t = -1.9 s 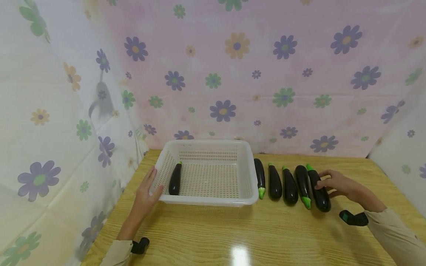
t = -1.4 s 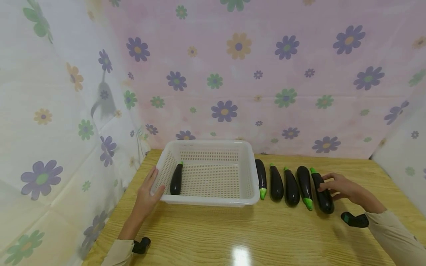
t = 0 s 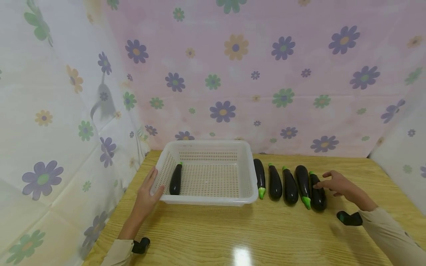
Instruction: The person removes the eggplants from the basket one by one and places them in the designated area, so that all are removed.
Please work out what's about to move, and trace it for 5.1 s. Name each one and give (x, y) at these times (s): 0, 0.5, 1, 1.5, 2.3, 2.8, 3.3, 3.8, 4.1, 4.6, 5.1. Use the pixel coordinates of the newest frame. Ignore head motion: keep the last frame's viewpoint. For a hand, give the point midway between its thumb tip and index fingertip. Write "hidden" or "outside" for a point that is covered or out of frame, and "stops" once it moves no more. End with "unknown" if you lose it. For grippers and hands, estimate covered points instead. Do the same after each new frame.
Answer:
right hand: (324, 181) (315, 173) (292, 165) (271, 161) (246, 161) (232, 161) (219, 162) (206, 163) (198, 165) (182, 174) (179, 174)

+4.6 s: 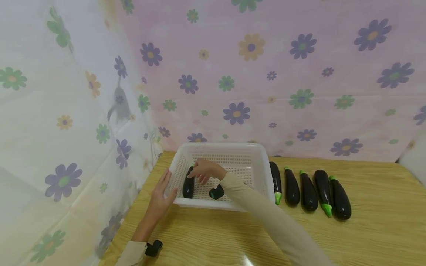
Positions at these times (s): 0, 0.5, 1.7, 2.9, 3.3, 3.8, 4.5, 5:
dark purple eggplant: (189, 184) (189, 184) (201, 172) (235, 172) (258, 171) (275, 175) (295, 180) (313, 186)
right hand: (194, 177) (192, 177) (202, 168) (238, 163) (259, 162) (277, 166) (299, 171) (317, 175)

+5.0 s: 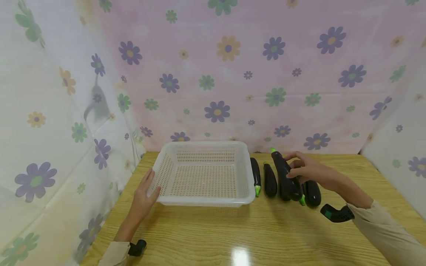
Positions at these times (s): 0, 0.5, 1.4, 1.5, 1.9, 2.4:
dark purple eggplant: (286, 175) (300, 179) (317, 185) (319, 186) (327, 188) (331, 189)
right hand: (290, 166) (305, 169) (323, 174) (324, 175) (331, 178) (334, 180)

